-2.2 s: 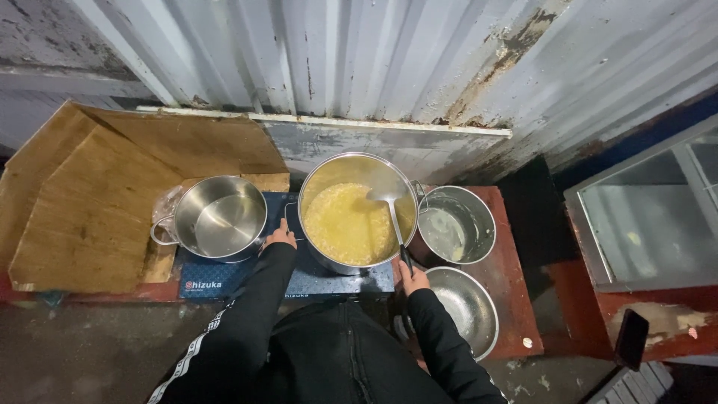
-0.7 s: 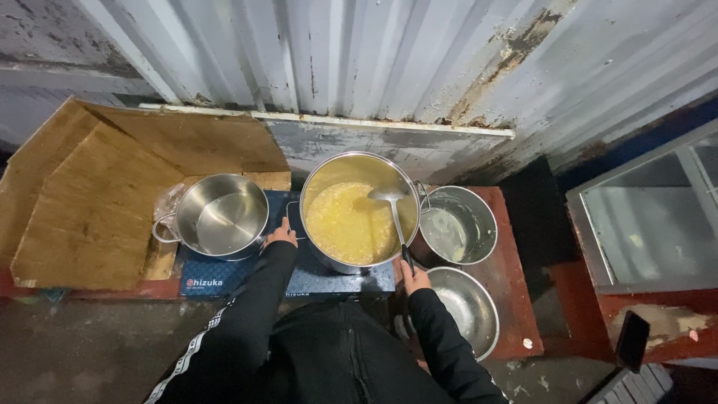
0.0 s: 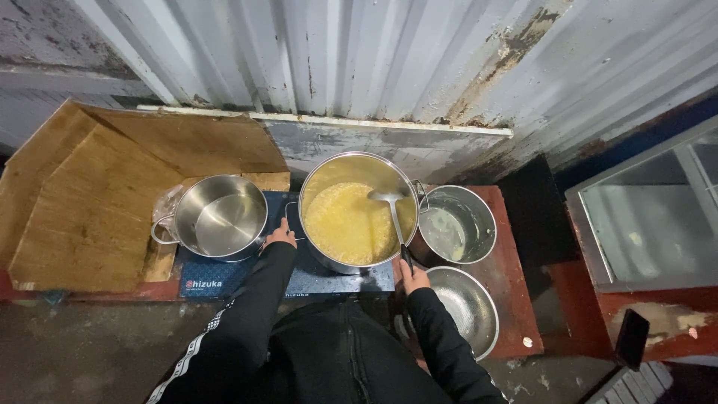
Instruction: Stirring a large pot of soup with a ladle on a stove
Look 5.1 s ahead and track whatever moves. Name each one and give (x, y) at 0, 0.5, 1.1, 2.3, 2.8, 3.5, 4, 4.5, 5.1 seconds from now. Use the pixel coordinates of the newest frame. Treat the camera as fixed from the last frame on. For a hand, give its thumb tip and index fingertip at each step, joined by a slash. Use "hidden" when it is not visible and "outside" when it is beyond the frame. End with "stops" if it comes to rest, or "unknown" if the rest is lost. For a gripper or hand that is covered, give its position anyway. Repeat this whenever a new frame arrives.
steel ladle with black handle: (397, 222) (397, 216) (343, 208) (365, 216) (389, 229) (361, 248) (353, 202) (380, 242) (372, 231)
right hand: (401, 257)/(403, 274) (397, 232)/(407, 248) (348, 214)/(354, 233) (372, 229)/(386, 243) (387, 231)/(401, 238) (362, 247)/(383, 246) (358, 213)/(372, 220) (376, 244)/(384, 244) (376, 238)/(391, 244)

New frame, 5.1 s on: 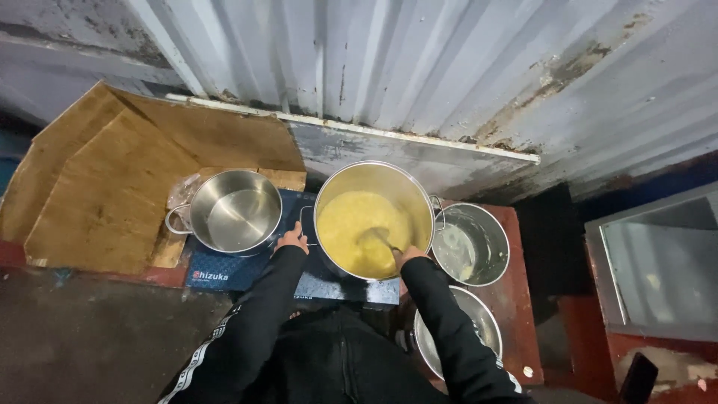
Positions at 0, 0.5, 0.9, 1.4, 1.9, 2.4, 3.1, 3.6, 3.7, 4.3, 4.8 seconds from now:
steel ladle with black handle: (387, 242) (400, 227) (411, 245) (409, 247) (408, 245) (413, 248) (414, 243) (411, 239) (412, 239) (411, 239) (413, 233)
right hand: (391, 249)/(404, 257) (413, 256)/(416, 273) (423, 275)/(422, 292) (417, 277)/(416, 297) (420, 279)/(419, 300) (423, 279)/(422, 300) (424, 280)/(421, 299) (420, 276)/(418, 293) (421, 275)/(420, 294) (420, 277)/(422, 291) (423, 271)/(425, 289)

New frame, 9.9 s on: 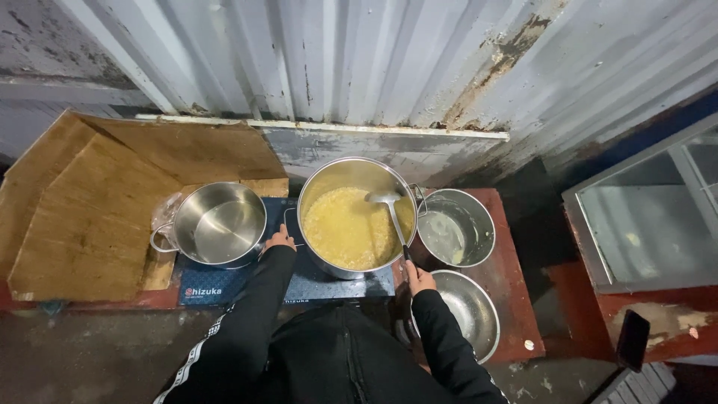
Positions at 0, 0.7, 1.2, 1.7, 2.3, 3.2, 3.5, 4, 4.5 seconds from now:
left hand: (291, 235)/(282, 222) (291, 236)/(283, 223) (291, 236)/(282, 223) (346, 225)/(343, 218) (358, 240)/(361, 236) (378, 258)/(363, 274) (370, 267)/(365, 265) (363, 262)/(356, 260) (364, 260)/(361, 257)

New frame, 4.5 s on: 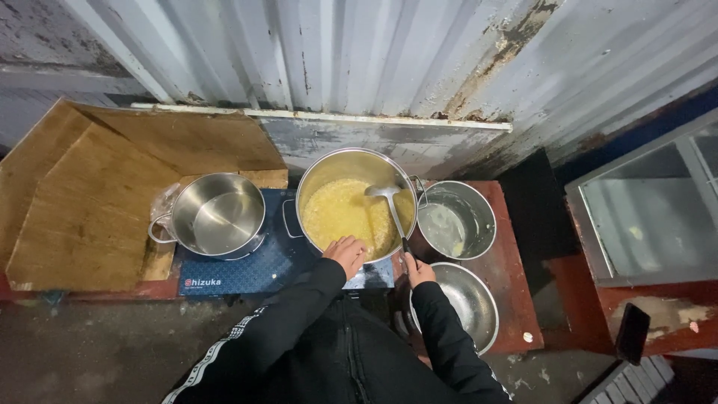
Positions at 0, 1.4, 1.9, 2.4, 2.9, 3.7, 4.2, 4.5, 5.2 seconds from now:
left hand: (365, 254)/(362, 251) (358, 242)/(364, 244) (357, 241)/(364, 243) (357, 242)/(364, 244) (357, 243)/(364, 244) (358, 244)/(365, 246) (358, 246)/(364, 247) (356, 245)/(362, 247) (339, 247)/(343, 247)

